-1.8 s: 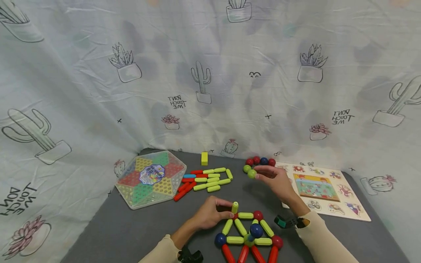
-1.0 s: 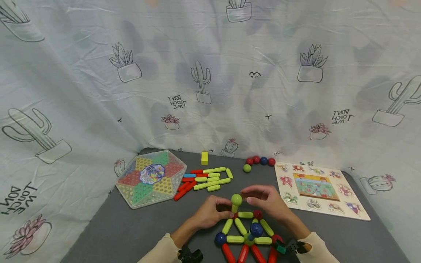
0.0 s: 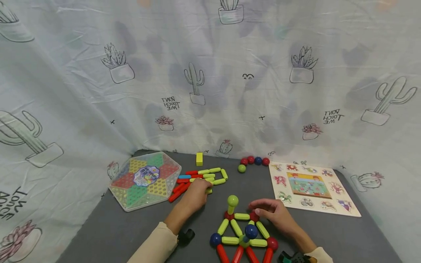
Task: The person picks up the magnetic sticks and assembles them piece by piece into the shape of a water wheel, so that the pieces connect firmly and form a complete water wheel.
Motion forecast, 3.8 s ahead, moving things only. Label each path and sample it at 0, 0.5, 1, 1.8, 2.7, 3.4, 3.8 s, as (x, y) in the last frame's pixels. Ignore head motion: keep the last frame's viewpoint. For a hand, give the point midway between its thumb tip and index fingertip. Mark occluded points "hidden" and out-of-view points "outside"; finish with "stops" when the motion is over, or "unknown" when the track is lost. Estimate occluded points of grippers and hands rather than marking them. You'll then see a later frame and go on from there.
green magnetic ball: (233, 201) (233, 201) (233, 201) (233, 201) (234, 202) (252, 196) (256, 197)
lime green magnetic stick: (209, 191) (207, 194) (221, 208) (240, 214) (241, 215) (252, 209) (256, 209)
left hand: (208, 192) (205, 196) (221, 205) (238, 213) (224, 229) (226, 218) (227, 192)
right hand: (252, 209) (251, 211) (251, 211) (251, 212) (253, 213) (261, 224) (264, 223)

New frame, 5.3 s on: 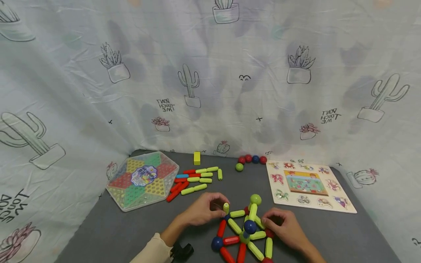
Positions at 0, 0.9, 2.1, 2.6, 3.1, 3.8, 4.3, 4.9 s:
green magnetic ball: (256, 199) (261, 206) (269, 211) (271, 214) stops
green magnetic ball: (239, 167) (239, 167) (244, 194) (244, 197) stops
lime green magnetic stick: (253, 212) (255, 217) (259, 219) (261, 222) stops
lime green magnetic stick: (226, 208) (230, 207) (239, 202) (241, 206) stops
lime green magnetic stick: (201, 187) (201, 187) (201, 187) (201, 187) (201, 187) (201, 187) (200, 188) (231, 200)
left hand: (226, 213) (228, 212) (236, 208) (238, 211) (238, 210) (202, 184) (198, 190) (229, 199)
right hand: (261, 223) (248, 172) (245, 191) (246, 196) (251, 194) (263, 204) stops

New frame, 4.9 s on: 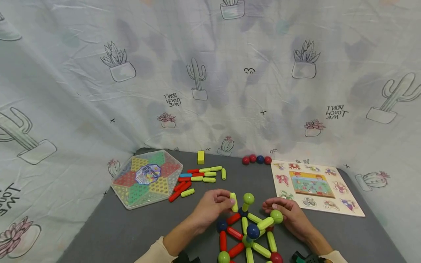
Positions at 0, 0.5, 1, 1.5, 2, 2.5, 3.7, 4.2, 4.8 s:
magnetic water wheel assembly: (249, 235) (249, 235) (249, 235) (250, 234) (246, 231) (249, 226) hidden (245, 226) (246, 226)
green magnetic ball: (276, 216) (276, 216) (276, 216) (276, 216) (265, 201) (244, 190) hidden (235, 192) (235, 191)
green magnetic ball: (249, 198) (249, 198) (249, 198) (248, 198) (236, 193) (224, 207) hidden (219, 214) (219, 212)
lime green magnetic stick: (265, 224) (265, 224) (265, 224) (264, 221) (257, 211) (248, 203) hidden (242, 204) (242, 204)
lime green magnetic stick: (245, 207) hidden hidden hidden (234, 202) (223, 216) hidden (219, 223) (219, 222)
lime green magnetic stick: (234, 202) (250, 213) (250, 211) (250, 211) (242, 207) (238, 212) hidden (234, 216) (234, 215)
lime green magnetic stick: (187, 193) (187, 193) (187, 193) (187, 193) (187, 193) (187, 193) (191, 193) (222, 196) (228, 202)
left hand: (232, 199) (250, 213) (245, 212) (242, 213) (233, 210) (218, 224) (191, 195) (221, 190) (227, 196)
right hand: (268, 206) (268, 206) (268, 207) (269, 219) (266, 233) (257, 209) unknown

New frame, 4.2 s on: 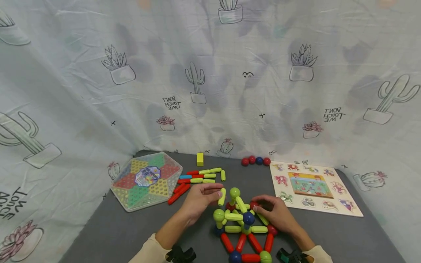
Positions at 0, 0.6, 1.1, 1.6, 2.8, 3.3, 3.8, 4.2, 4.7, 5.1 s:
green magnetic ball: (235, 193) (235, 192) (235, 192) (233, 193) (226, 210) stops
green magnetic ball: (219, 215) (219, 213) (219, 213) (218, 216) (245, 238) stops
lime green magnetic stick: (219, 224) (219, 223) (219, 223) (219, 225) (245, 248) stops
lime green magnetic stick: (234, 217) (234, 216) (233, 216) (233, 217) (250, 224) stops
lime green magnetic stick: (222, 197) (227, 203) (227, 203) (225, 204) (235, 224) stops
red magnetic stick: (174, 199) (174, 199) (174, 199) (174, 199) (174, 199) (174, 199) (174, 199) (173, 199) (197, 208) (205, 206)
red magnetic stick: (184, 189) (184, 189) (184, 189) (184, 189) (184, 189) (184, 189) (184, 189) (184, 190) (193, 193) (200, 190)
left hand: (221, 191) (227, 197) (227, 201) (230, 207) (228, 227) (228, 227) (207, 211) (175, 203) (190, 207) (203, 207)
right hand: (252, 207) (251, 207) (252, 205) (241, 232) (250, 224) (249, 224) (257, 219) (266, 217) stops

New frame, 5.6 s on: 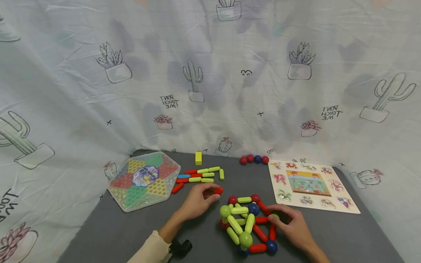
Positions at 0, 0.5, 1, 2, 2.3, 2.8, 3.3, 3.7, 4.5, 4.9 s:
magnetic water wheel assembly: (248, 224) (243, 231) (243, 233) stops
green magnetic ball: (225, 211) (217, 216) (217, 218) stops
green magnetic ball: (245, 239) (233, 248) (233, 252) stops
lime green magnetic stick: (239, 210) (232, 216) (232, 220) stops
lime green magnetic stick: (250, 223) (240, 232) (240, 236) stops
lime green magnetic stick: (235, 224) (224, 230) (225, 234) stops
red magnetic stick: (218, 191) (230, 199) (232, 203) stops
red magnetic stick: (200, 189) (203, 188) (203, 188) (203, 188) (203, 188) (203, 188) (203, 188) (203, 188) (219, 196) (223, 205)
red magnetic ball: (265, 160) (265, 160) (265, 160) (263, 161) (244, 183) (234, 195) stops
left hand: (219, 195) (231, 203) (232, 206) (233, 207) (233, 207) (233, 207) (218, 195) (200, 188) (219, 199) (223, 206)
right hand: (266, 214) (265, 219) (271, 164) (261, 161) (245, 182) (236, 194) (261, 203) stops

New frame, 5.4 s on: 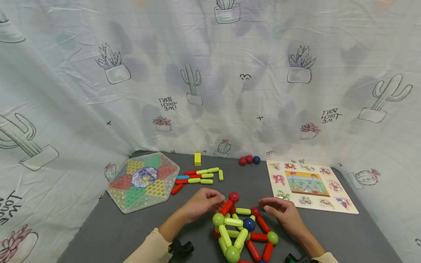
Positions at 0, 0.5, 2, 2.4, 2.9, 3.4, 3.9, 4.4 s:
magnetic water wheel assembly: (244, 235) (242, 234) (250, 227) stops
green magnetic ball: (218, 219) (218, 220) (254, 246) stops
green magnetic ball: (232, 254) (233, 254) (281, 233) stops
lime green magnetic stick: (234, 222) (233, 222) (254, 227) stops
lime green magnetic stick: (241, 238) (241, 238) (267, 222) stops
lime green magnetic stick: (225, 235) (225, 236) (268, 240) stops
red magnetic stick: (233, 207) (233, 207) (224, 232) stops
red magnetic stick: (226, 208) (225, 208) (240, 234) stops
red magnetic stick: (177, 188) (177, 188) (177, 188) (178, 189) (179, 190) (191, 193) (234, 214) (240, 221)
red magnetic ball: (234, 197) (232, 197) (226, 222) (226, 223) (225, 227) stops
left hand: (226, 203) (233, 212) (214, 230) (181, 192) (183, 191) (193, 197) (235, 209) (243, 214)
right hand: (262, 205) (248, 231) (255, 208) stops

